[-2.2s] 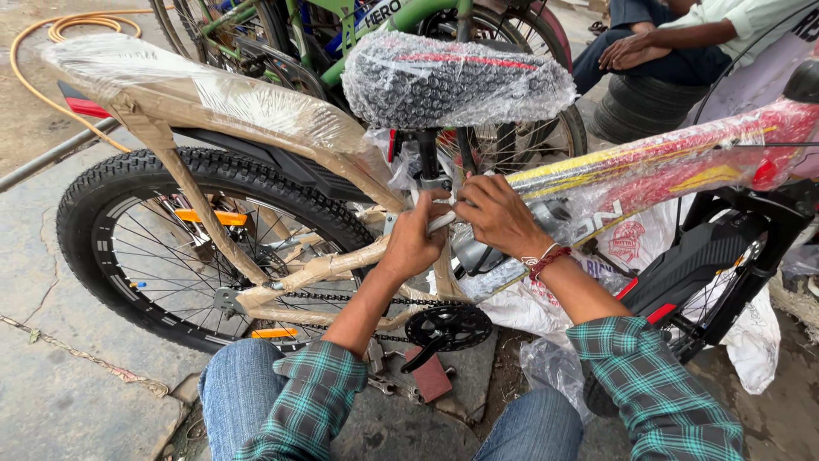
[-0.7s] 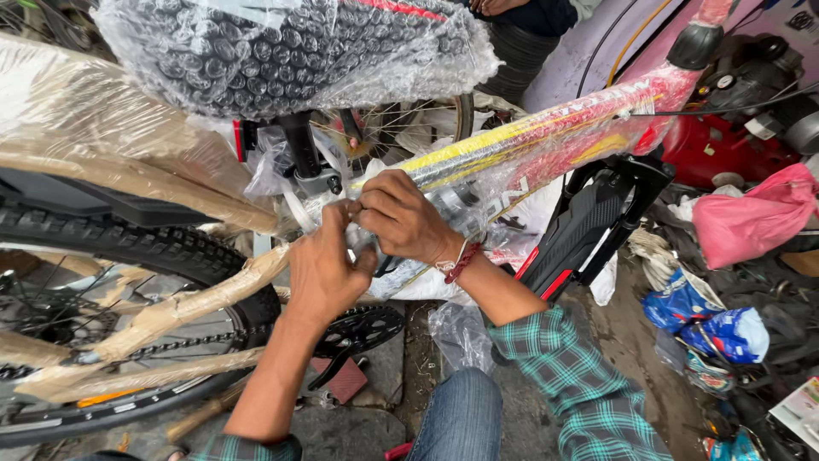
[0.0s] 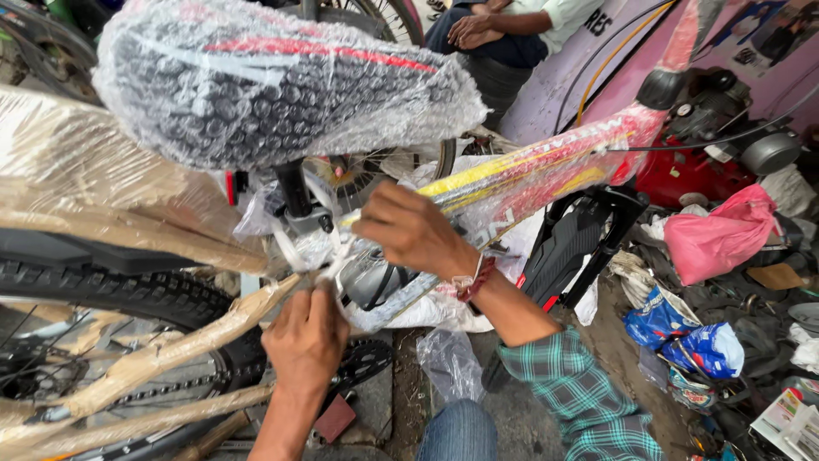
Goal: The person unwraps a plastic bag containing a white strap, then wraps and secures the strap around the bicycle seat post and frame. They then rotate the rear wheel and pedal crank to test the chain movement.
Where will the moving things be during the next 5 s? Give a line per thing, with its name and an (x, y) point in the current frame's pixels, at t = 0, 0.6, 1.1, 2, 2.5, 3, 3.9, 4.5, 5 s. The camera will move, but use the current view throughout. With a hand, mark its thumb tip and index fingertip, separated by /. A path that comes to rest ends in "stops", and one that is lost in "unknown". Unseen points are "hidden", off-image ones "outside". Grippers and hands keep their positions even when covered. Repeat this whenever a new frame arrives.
white plastic strap: (340, 250) (342, 228) (323, 244) (336, 271) (337, 238) stops
left hand: (328, 304)/(322, 280) (327, 324)/(320, 313) (354, 401)/(346, 332) (278, 442)/(287, 409) (284, 439)/(298, 412) (290, 438)/(299, 416) (288, 446)/(305, 411) (294, 435)/(312, 402) (295, 429)/(308, 410)
right hand: (378, 233)/(360, 228) (352, 191)/(364, 172) (331, 236)/(325, 189) (330, 242)/(350, 164) (313, 193)/(310, 177) (314, 186)/(305, 175) (322, 183)/(307, 175) (343, 214)/(345, 211) (335, 380)/(328, 369)

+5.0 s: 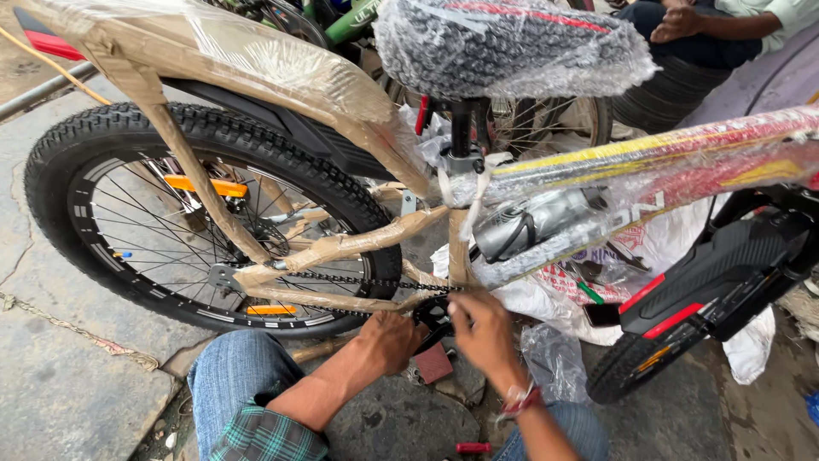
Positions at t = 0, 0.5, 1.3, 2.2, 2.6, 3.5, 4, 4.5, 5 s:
left hand: (410, 341)/(422, 333) (444, 204)/(440, 199) (473, 152)/(437, 140) (469, 163)/(433, 145) (471, 218)/(479, 188) (381, 375)/(389, 353) (384, 371)/(397, 353) (395, 365)/(398, 353) (321, 189)/(321, 163)
right hand: (453, 308)/(449, 299) (402, 412)/(401, 395) (406, 451)/(406, 422) (407, 452)/(402, 418) (394, 448)/(388, 416) (388, 460)/(376, 433) outside/(374, 425) outside/(383, 435) outside/(377, 429)

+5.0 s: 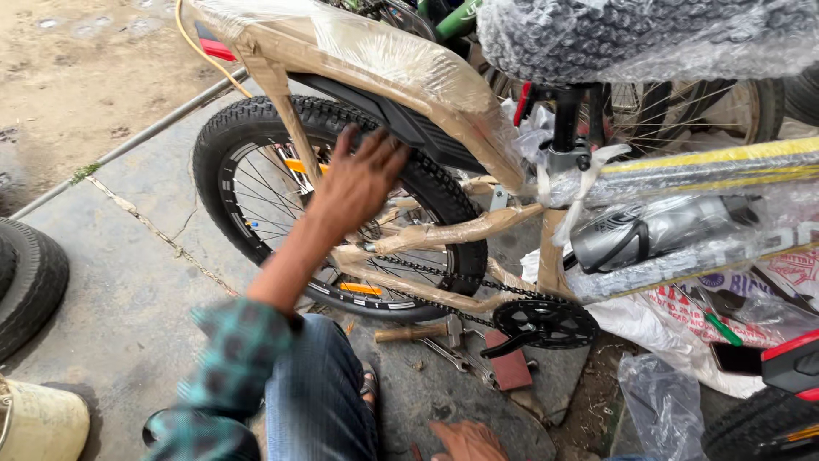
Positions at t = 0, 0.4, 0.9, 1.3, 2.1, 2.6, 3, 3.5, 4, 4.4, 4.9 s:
black pedal crank with chainring: (544, 323) (544, 323) (544, 323) (544, 323) (543, 312) (541, 307) (541, 308) (540, 303) (538, 311) (545, 315) (545, 323)
left hand: (402, 177)/(405, 151) (391, 160)/(392, 128) (382, 163)/(379, 139) (377, 149)/(365, 143) (374, 163)/(377, 139) (373, 156)/(371, 139) (366, 158)/(370, 140) (368, 159)/(369, 141) (375, 159)/(378, 139) (373, 164)/(367, 146) (382, 163)/(378, 142)
right hand: (433, 458)/(435, 422) (436, 452)/(434, 412) (433, 448)/(432, 410) (444, 448)/(435, 412) (534, 336)/(531, 337) (470, 351)/(475, 340) (546, 343)/(591, 333) (484, 332)/(510, 291) (468, 356)/(476, 321) (549, 348)/(571, 354) (528, 349)/(581, 343)

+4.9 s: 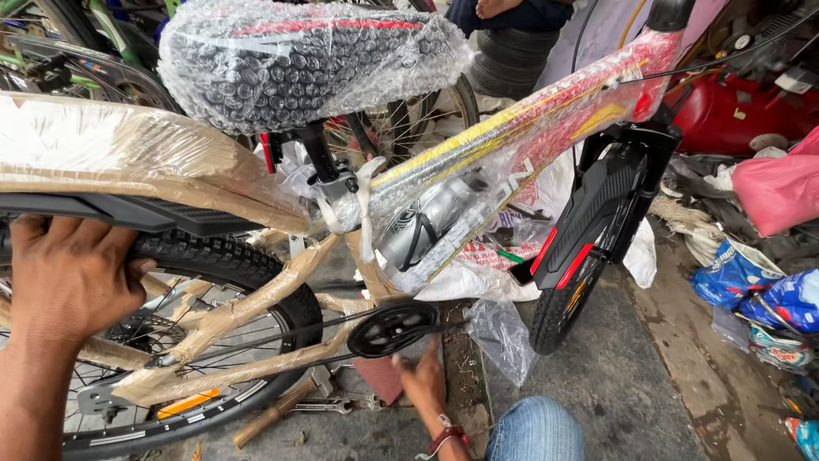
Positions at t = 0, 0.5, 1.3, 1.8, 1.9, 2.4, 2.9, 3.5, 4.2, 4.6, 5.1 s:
left hand: (140, 262)/(122, 240) (141, 264)/(123, 246) (145, 253)/(128, 232) (142, 259)/(129, 235) (143, 257)/(129, 235) (128, 259)/(128, 226) (126, 258)/(125, 225) (120, 262)/(123, 226) (116, 261)/(121, 223) (119, 258)/(119, 225) (114, 264)/(121, 225)
right hand: (392, 358)/(428, 327) (392, 366)/(426, 340) (371, 388)/(393, 343) (380, 377)/(400, 335) (380, 363)/(415, 322) (375, 362)/(401, 334) (358, 376)/(378, 329) (375, 373)/(398, 334) (370, 382)/(379, 335) (386, 357)/(413, 325) (372, 358)/(400, 314)

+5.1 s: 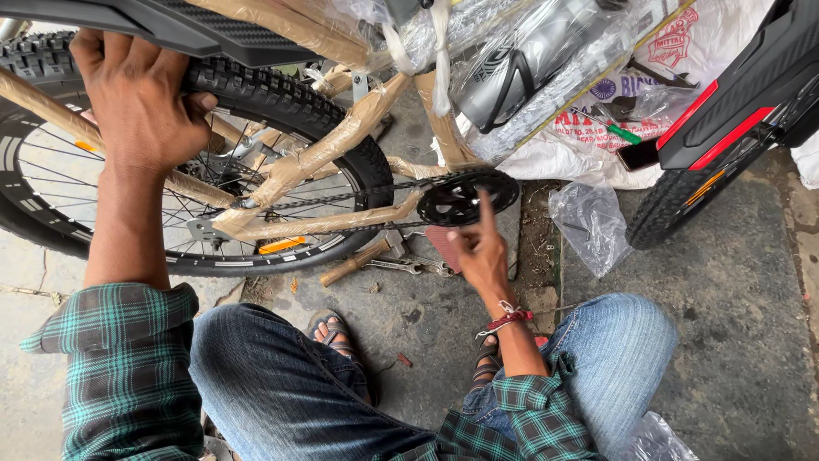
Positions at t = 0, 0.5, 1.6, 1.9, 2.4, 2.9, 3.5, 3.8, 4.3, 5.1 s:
black pedal crank with chainring: (467, 199) (466, 198) (468, 197) (467, 195) (472, 206) (472, 202) (467, 216) (474, 214) (469, 211) (466, 212)
left hand: (184, 110)/(181, 63) (191, 107)/(178, 70) (183, 104)/(178, 62) (185, 108)/(180, 65) (214, 109)/(192, 91) (214, 103)/(190, 67) (230, 115)/(205, 83) (222, 107)/(199, 79) (208, 108)/(187, 73) (216, 108)/(200, 70)
right hand: (445, 236)/(481, 192) (464, 246)/(491, 218) (463, 236)/(507, 210) (440, 250)/(454, 202) (433, 260)/(446, 225) (463, 239)/(461, 242) (501, 222)/(487, 227) (434, 258)/(452, 221) (448, 254)/(482, 211) (436, 188)/(468, 168)

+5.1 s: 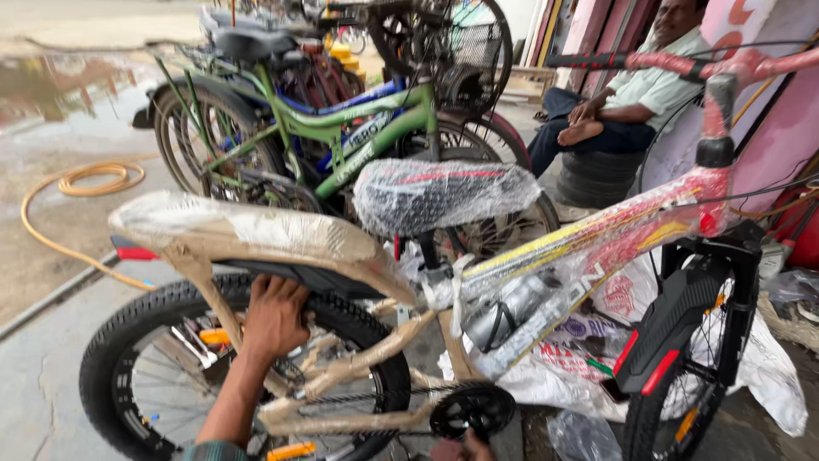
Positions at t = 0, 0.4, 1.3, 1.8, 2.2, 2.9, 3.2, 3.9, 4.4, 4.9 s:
bicycle chain: (365, 397) (369, 401) (364, 398) (371, 400) (366, 401) (354, 401) (352, 406) stops
left hand: (307, 314)/(305, 291) (311, 316)/(306, 298) (295, 314)/(289, 294) (296, 317)/(293, 298) (291, 323)/(295, 297) (302, 316)/(300, 296) (293, 318)/(301, 296) stops
right hand: (447, 387)/(472, 373) (431, 459)/(458, 411) outside/(478, 428) outside/(473, 428) (465, 456)/(498, 423) outside/(422, 437) outside/(399, 447) outside/(398, 455) outside outside

